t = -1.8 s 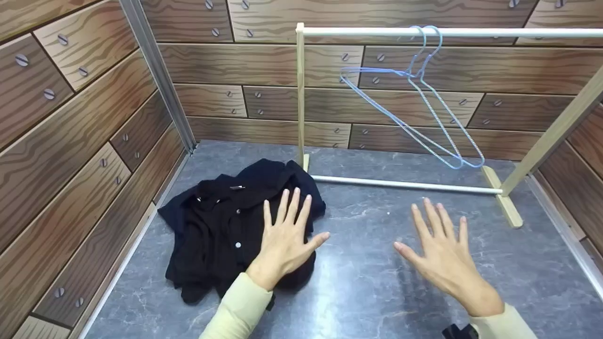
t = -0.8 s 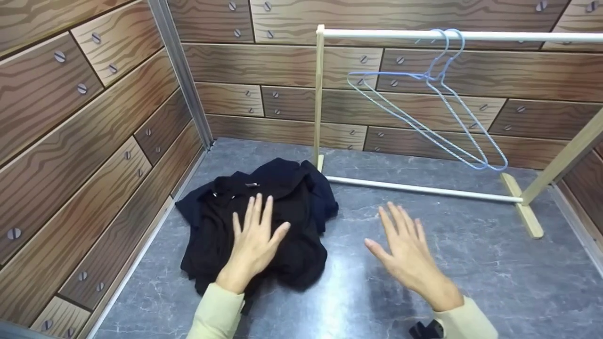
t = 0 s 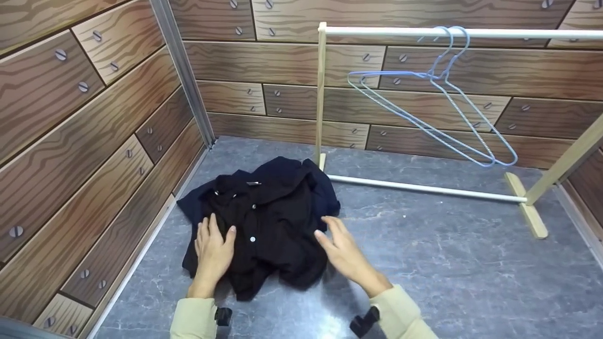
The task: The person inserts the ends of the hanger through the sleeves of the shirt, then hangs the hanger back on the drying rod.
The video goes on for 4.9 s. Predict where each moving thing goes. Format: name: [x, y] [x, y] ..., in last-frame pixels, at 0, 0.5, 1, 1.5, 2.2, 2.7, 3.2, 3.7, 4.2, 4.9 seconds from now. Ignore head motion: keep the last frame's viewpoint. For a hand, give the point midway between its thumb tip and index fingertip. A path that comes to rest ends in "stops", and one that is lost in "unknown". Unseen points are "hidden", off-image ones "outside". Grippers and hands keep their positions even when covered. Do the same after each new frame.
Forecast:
black button-up shirt: [263, 230] [263, 230] [266, 228] [286, 230] [330, 243] [352, 266] [355, 279] [353, 278] [352, 276] [352, 272]
left hand: [234, 224] [235, 231] [243, 228] [261, 217] [307, 230] [337, 249] [343, 265] [318, 237] [317, 234] [323, 226]
right hand: [327, 227] [309, 235] [315, 233] [341, 225] [411, 240] [457, 267] [469, 279] [474, 276] [475, 241] [464, 158]

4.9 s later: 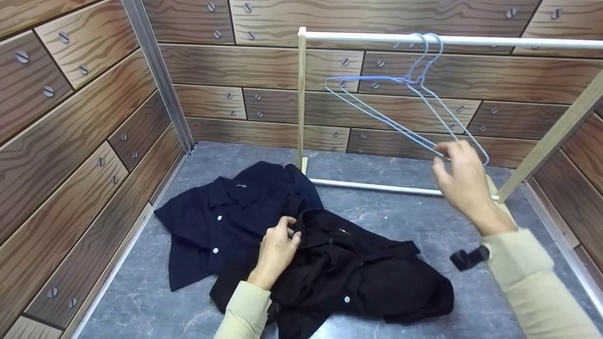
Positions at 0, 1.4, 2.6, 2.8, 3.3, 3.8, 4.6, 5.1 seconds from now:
blue wire hanger: [407, 81] [404, 79] [429, 109] [432, 140] [425, 191] [396, 201] [362, 217] [349, 231]
left hand: [307, 230] [316, 228] [318, 217] [317, 216] [316, 210] [339, 208] [354, 226] [359, 231]
right hand: [441, 160] [444, 118] [477, 160] [482, 182] [483, 217] [453, 226] [412, 243] [400, 248]

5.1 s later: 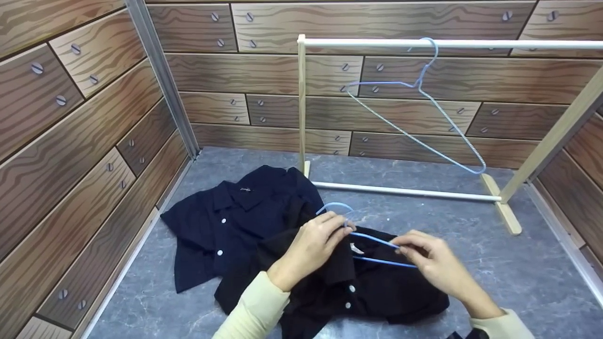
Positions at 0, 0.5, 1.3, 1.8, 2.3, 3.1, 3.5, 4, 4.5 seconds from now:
blue wire hanger: [351, 232] [334, 220] [334, 217] [327, 215] [314, 211] [337, 219] [362, 226] [367, 228] [384, 216]
left hand: [359, 231] [348, 225] [351, 225] [344, 220] [333, 216] [351, 225] [370, 230] [372, 231] [352, 219]
right hand: [400, 248] [422, 233] [388, 240] [410, 237] [432, 229] [414, 227] [379, 236] [377, 239] [399, 222]

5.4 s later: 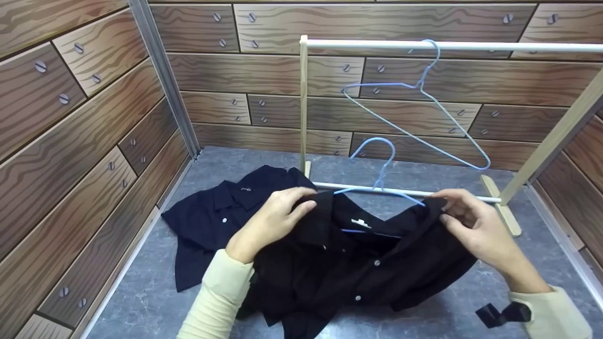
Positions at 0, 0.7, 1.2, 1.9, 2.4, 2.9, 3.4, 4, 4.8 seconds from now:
black button-up shirt: [341, 266] [340, 257] [340, 237] [340, 204] [350, 192] [357, 188] [366, 184] [368, 182] [372, 193]
blue wire hanger: [378, 188] [377, 169] [372, 141] [380, 92] [384, 75] [380, 71] [382, 70] [387, 67] [381, 87]
left hand: [325, 201] [307, 192] [304, 170] [309, 122] [321, 104] [323, 100] [346, 66] [340, 70] [341, 75]
right hand: [441, 210] [447, 203] [438, 178] [447, 134] [451, 115] [451, 109] [453, 106] [453, 101] [447, 121]

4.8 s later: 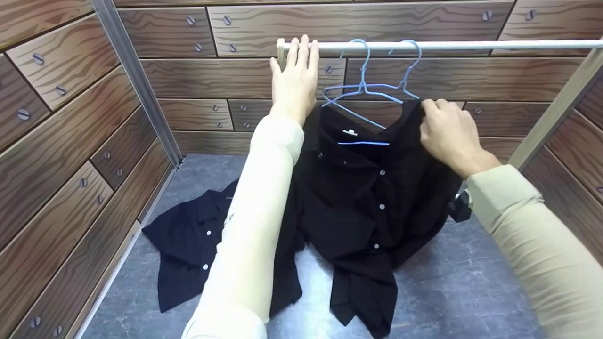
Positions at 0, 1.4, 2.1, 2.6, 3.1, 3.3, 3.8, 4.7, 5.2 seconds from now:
black button-up shirt: [360, 198] [361, 200] [361, 200] [361, 203] [387, 192] [396, 187] [396, 189] [399, 189] [399, 182]
navy blue shirt: [200, 240] [200, 240] [200, 240] [215, 235] [225, 235] [228, 242] [245, 258] [281, 267] [308, 274]
blue wire hanger: [363, 90] [348, 101] stops
left hand: [322, 78] [260, 149] [254, 202] [252, 235] [258, 247] [265, 256] [283, 279] [317, 297] [335, 307]
right hand: [432, 122] [314, 195] [274, 242] [314, 246] [360, 231] [365, 226] [366, 223] [372, 250] [387, 238]

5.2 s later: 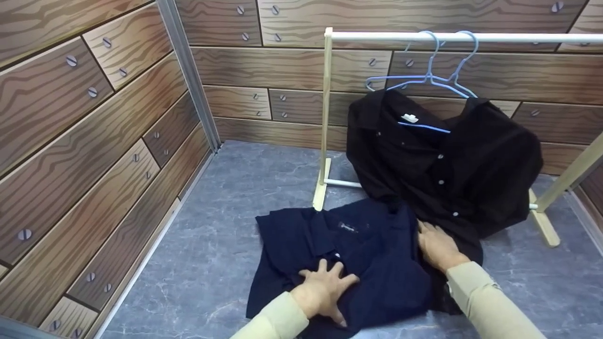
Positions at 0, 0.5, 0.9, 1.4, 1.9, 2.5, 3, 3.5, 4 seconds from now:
navy blue shirt: [344, 261] [362, 265] [351, 266] [353, 272] [356, 270] [363, 271] [365, 272] [364, 272] [365, 278]
left hand: [361, 301] [363, 257] [348, 235] [344, 231] [337, 225] [343, 219] [349, 215] [342, 229] [343, 246]
right hand: [420, 239] [404, 214] [385, 238] [387, 259] [404, 257] [415, 247] [422, 247] [433, 238] [428, 253]

